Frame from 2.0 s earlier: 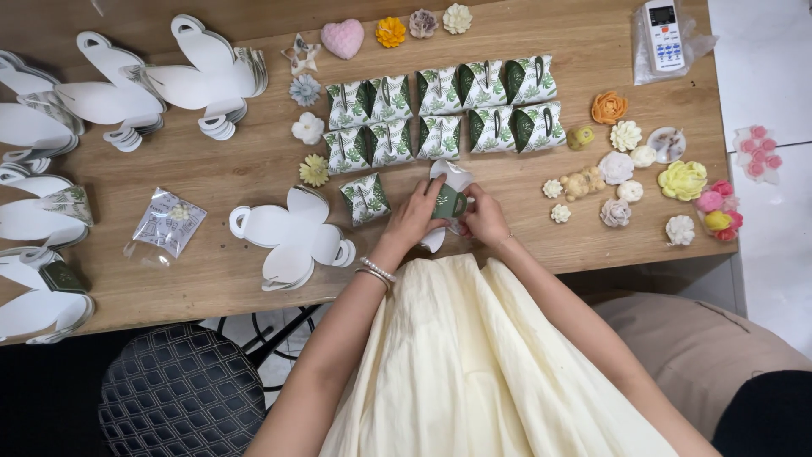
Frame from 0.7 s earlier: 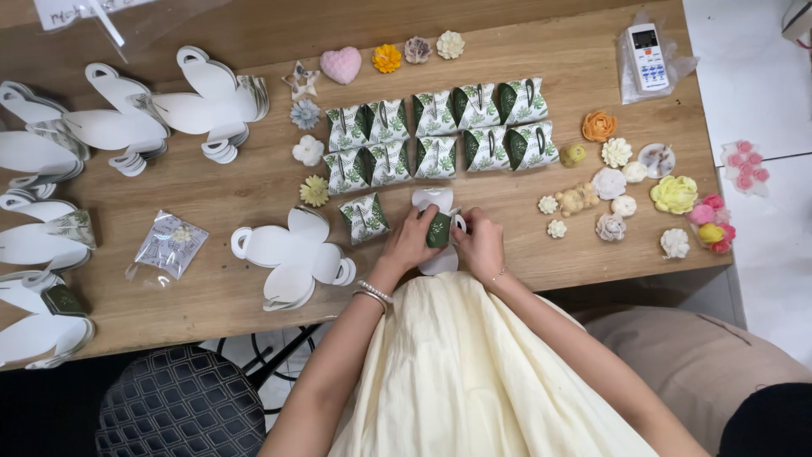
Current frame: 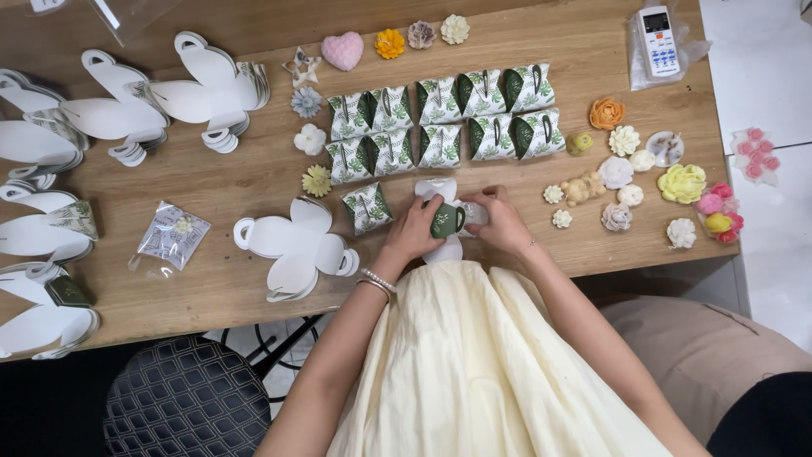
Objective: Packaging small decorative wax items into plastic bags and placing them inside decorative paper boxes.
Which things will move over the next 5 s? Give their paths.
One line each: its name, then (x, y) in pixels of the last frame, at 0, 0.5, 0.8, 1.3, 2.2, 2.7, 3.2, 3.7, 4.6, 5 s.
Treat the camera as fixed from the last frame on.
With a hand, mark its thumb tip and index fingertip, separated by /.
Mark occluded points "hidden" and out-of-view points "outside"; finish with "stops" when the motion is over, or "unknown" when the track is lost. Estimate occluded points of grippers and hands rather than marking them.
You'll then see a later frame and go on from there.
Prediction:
green leaf-patterned paper box: (445, 221) (445, 221) (449, 224) (447, 224) (439, 216) (447, 206) (449, 202) (453, 207) (462, 205) (456, 210)
left hand: (442, 241)/(441, 199) (442, 240)/(439, 199) (447, 239)/(451, 204) (448, 237)/(451, 208) (447, 237)/(438, 201) (426, 205)/(419, 189) (444, 214)/(439, 198) (450, 212)/(446, 201) (454, 213)/(455, 204) (447, 218)/(447, 203)
right hand: (470, 223)/(462, 198) (469, 223)/(459, 199) (474, 223)/(460, 197) (484, 221)/(493, 198) (443, 223)/(452, 218) (463, 206)/(462, 201) (456, 205)/(454, 199) (460, 207)/(461, 200) (466, 214)/(470, 200) (461, 220)/(459, 211)

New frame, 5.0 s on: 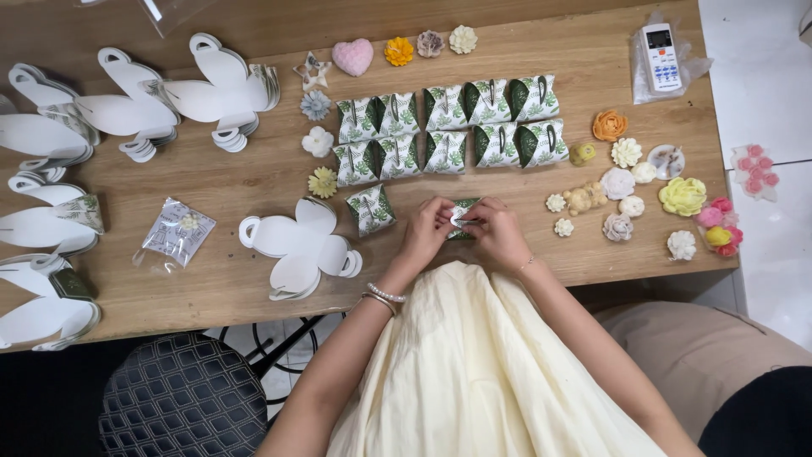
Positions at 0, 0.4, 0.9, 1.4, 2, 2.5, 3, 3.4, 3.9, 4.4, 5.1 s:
green leaf-patterned paper box: (463, 217) (460, 225) (464, 220) (422, 205) (417, 201) stops
flat white petal-shaped box template: (302, 244) (302, 244) (302, 244) (302, 244) (302, 244) (314, 243) (283, 228) (295, 207) (363, 244) (332, 251) (375, 245)
left hand: (454, 225)/(454, 210) (395, 243)/(392, 231) (387, 250)/(366, 216) (383, 256)/(367, 229) (362, 229)/(346, 189) (266, 235)/(251, 228) (232, 229)/(218, 227) (229, 215)/(219, 211) (276, 223)/(257, 197) (174, 278)/(169, 273) (318, 245)/(324, 215)
right hand: (467, 227)/(465, 218) (465, 228)/(464, 217) (468, 226)/(467, 220) (425, 196)/(430, 193) (419, 196)/(430, 194) (445, 227)/(446, 225) (450, 228)/(453, 225) (412, 225)/(425, 175) (377, 210)/(369, 206) (336, 214)/(331, 212) (399, 210)/(395, 210)

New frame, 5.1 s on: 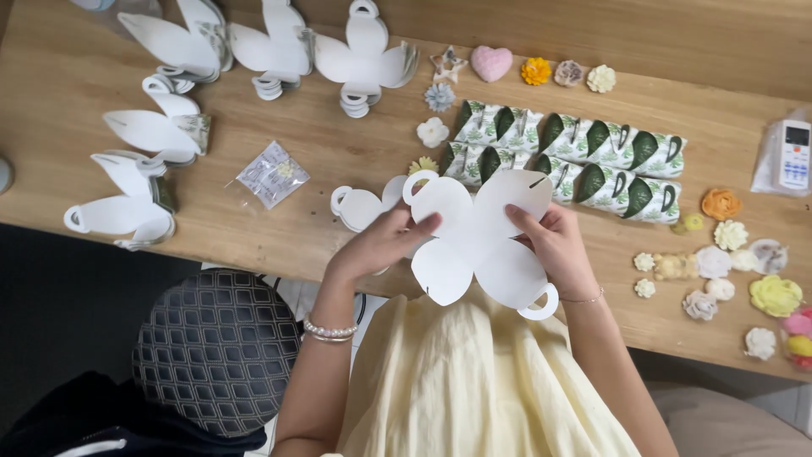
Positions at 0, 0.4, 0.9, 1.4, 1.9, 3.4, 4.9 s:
flat white petal-shaped box template: (480, 237) (582, 242) (534, 227) (415, 204) (486, 215) (694, 223) (694, 223)
clear bag with printed paper and wax flower: (272, 175) (272, 175) (273, 168) (269, 173) (338, 152) (632, 247) (664, 211)
left hand: (438, 220)/(440, 194) (402, 199)/(403, 184) (269, 190)/(231, 204) (262, 180)/(260, 186) (317, 157)/(307, 152) (621, 233)/(617, 191) (636, 223)/(648, 208)
right hand: (514, 211)/(506, 210) (611, 227)/(608, 223) (572, 208)/(572, 199) (453, 171)/(457, 168) (535, 193)/(534, 187) (644, 242)/(638, 232) (729, 239)/(747, 224)

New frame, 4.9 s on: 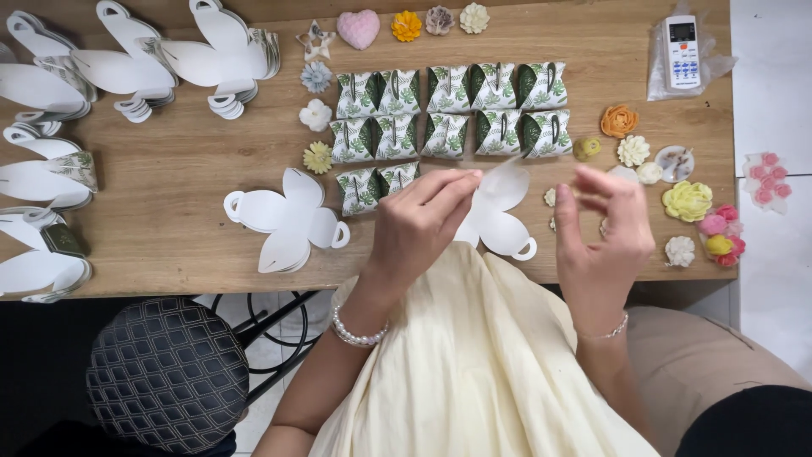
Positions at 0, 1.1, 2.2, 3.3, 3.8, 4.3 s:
clear bag with printed paper and wax flower: (492, 174) (501, 250) (485, 250) (490, 242) (496, 240) (488, 225)
left hand: (472, 191)/(476, 175) (509, 224)/(516, 203) (500, 245)/(504, 164) (485, 222)/(495, 206) (490, 228)/(498, 217) (461, 214)/(470, 208)
right hand: (557, 190)/(570, 170) (522, 218)/(519, 214) (528, 247)/(517, 248) (497, 210)/(498, 195) (509, 205)/(514, 206) (624, 168)/(611, 171)

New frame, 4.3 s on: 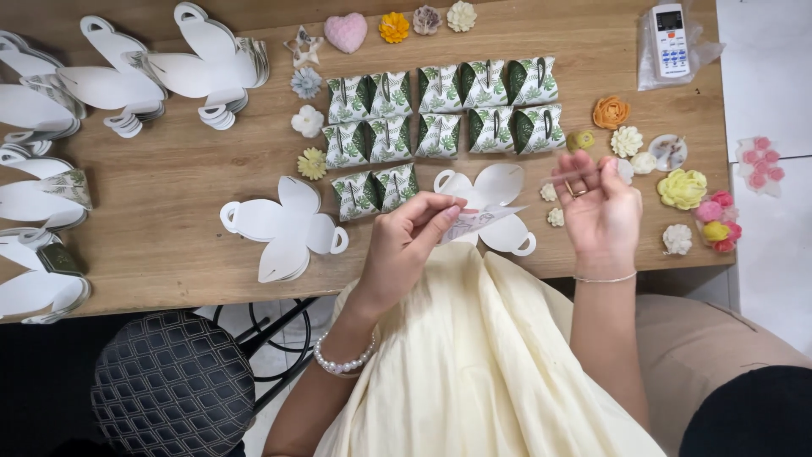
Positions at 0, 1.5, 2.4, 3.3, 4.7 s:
clear bag with printed paper and wax flower: (478, 222) (447, 204) (477, 206) (470, 201) (476, 219)
left hand: (450, 213)/(459, 206) (421, 195)/(430, 192) (459, 209)/(461, 190) (443, 184)/(452, 174) (451, 196)/(420, 200)
right hand: (615, 157)/(602, 161) (680, 104)/(691, 99) (495, 206)/(491, 190) (515, 178)/(509, 166) (546, 199)/(536, 195)

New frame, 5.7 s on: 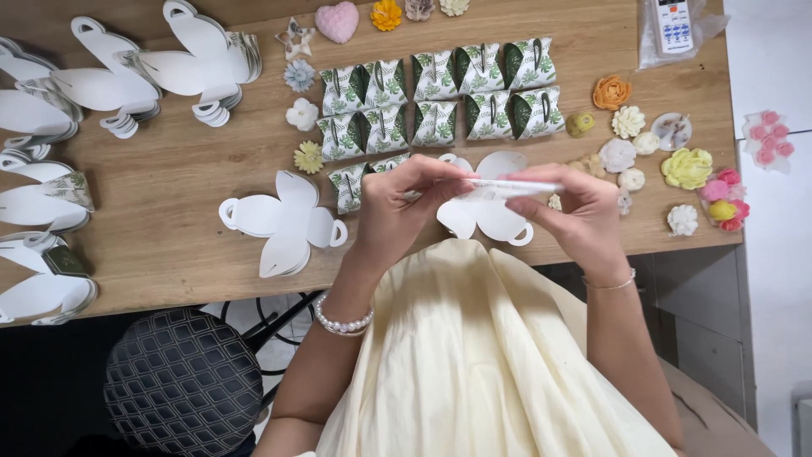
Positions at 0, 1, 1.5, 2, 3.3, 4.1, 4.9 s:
clear bag with printed paper and wax flower: (504, 189) (484, 219) (540, 162) (529, 173) (510, 170) (516, 168) (501, 169)
left hand: (461, 185)/(460, 164) (467, 212)/(467, 175) (494, 235)/(485, 189) (514, 201)/(521, 208) (508, 209)/(505, 139) (486, 194)/(483, 143) (486, 177)/(469, 167)
right hand: (513, 205)/(524, 164) (507, 207)/(500, 169) (569, 174)/(578, 155) (551, 195)/(557, 182) (545, 190)/(557, 151) (529, 197)/(541, 154) (537, 183)/(544, 167)

